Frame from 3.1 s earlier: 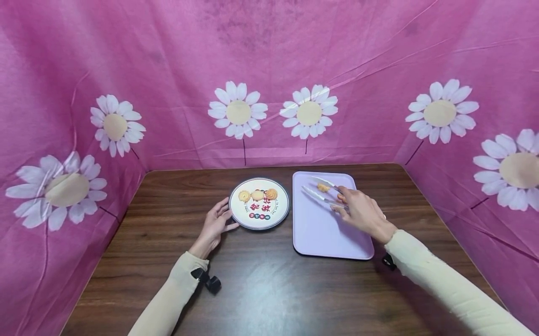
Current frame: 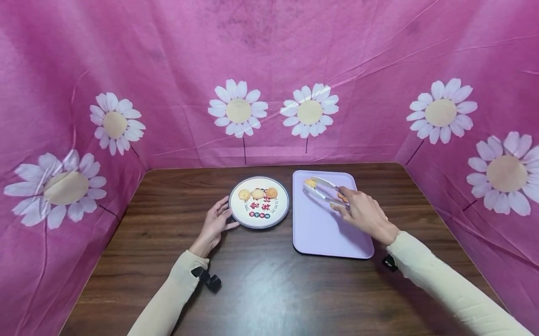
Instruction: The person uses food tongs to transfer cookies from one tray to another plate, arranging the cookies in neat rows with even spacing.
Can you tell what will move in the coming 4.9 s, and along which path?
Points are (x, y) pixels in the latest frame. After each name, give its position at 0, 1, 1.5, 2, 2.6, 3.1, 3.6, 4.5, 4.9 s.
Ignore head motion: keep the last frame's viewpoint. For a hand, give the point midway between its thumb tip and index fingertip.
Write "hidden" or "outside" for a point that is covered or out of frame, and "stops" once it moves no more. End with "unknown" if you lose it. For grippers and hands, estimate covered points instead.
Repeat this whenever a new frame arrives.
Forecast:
white-tipped food tongs: (329, 196) (282, 204) (269, 210) (264, 210) (264, 210) (265, 209) (280, 205) (322, 204) (338, 206)
pale golden round cookie: (311, 183) (264, 197) (250, 206) (245, 206) stops
right hand: (344, 200) (298, 209) (282, 215) (277, 213) (275, 212) (277, 212) (293, 209) (336, 212) (354, 212)

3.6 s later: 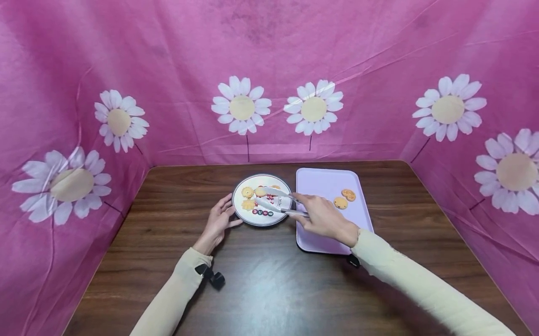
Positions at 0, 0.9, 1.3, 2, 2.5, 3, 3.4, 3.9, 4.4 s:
white-tipped food tongs: (284, 203) (326, 202) (342, 204) (357, 211) (362, 213) (363, 214) (363, 214) (362, 213) (347, 210)
golden round cookie: (340, 203) (340, 203) (340, 203) (340, 203) (343, 202) (343, 202) (343, 202) (341, 200) (325, 197)
right hand: (296, 207) (340, 210) (358, 210) (376, 218) (380, 220) (384, 223) (383, 223) (383, 222) (367, 217)

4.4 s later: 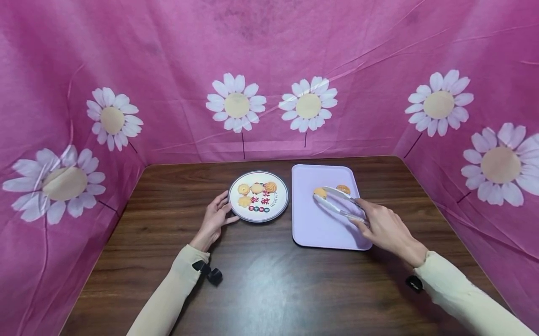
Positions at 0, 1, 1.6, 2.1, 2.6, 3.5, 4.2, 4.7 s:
white-tipped food tongs: (341, 205) (298, 202) (287, 205) (282, 205) (281, 205) (295, 199) (326, 197) (342, 198)
golden round cookie: (320, 192) (276, 194) (265, 200) (260, 201) stops
right hand: (361, 212) (313, 207) (300, 210) (295, 210) (294, 209) (307, 204) (341, 202) (360, 204)

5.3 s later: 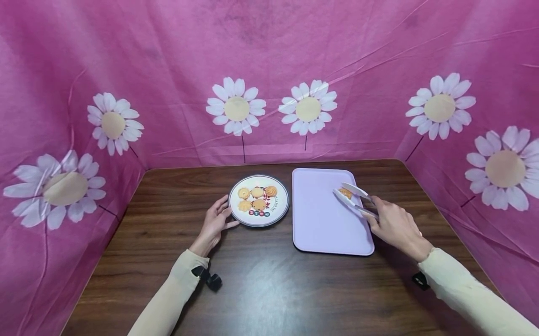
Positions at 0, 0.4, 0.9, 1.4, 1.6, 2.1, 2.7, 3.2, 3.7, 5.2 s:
white-tipped food tongs: (357, 203) (361, 205) (357, 207) (356, 206) (356, 207) (356, 207) (347, 203) (329, 202) (315, 201) (291, 203)
orange-brown round cookie: (345, 193) (345, 193) (342, 195) (340, 196) (340, 196) (339, 195) (329, 191) (311, 190) (295, 191) (274, 201)
right hand: (377, 209) (381, 212) (378, 215) (377, 216) (378, 216) (377, 215) (367, 211) (348, 208) (331, 207) (307, 209)

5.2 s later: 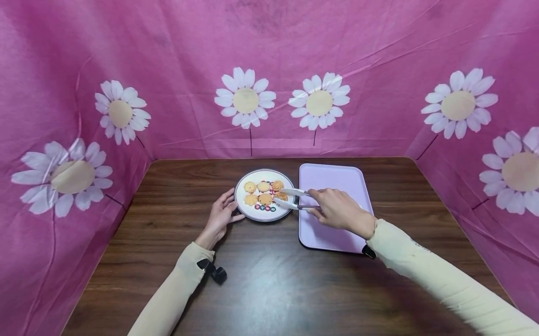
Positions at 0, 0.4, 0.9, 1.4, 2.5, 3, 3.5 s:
white-tipped food tongs: (299, 200) (299, 199) (305, 198) (326, 191) (383, 191) (394, 194) (395, 195)
right hand: (315, 207) (316, 207) (321, 204) (341, 197) (399, 198) (411, 201) (411, 203)

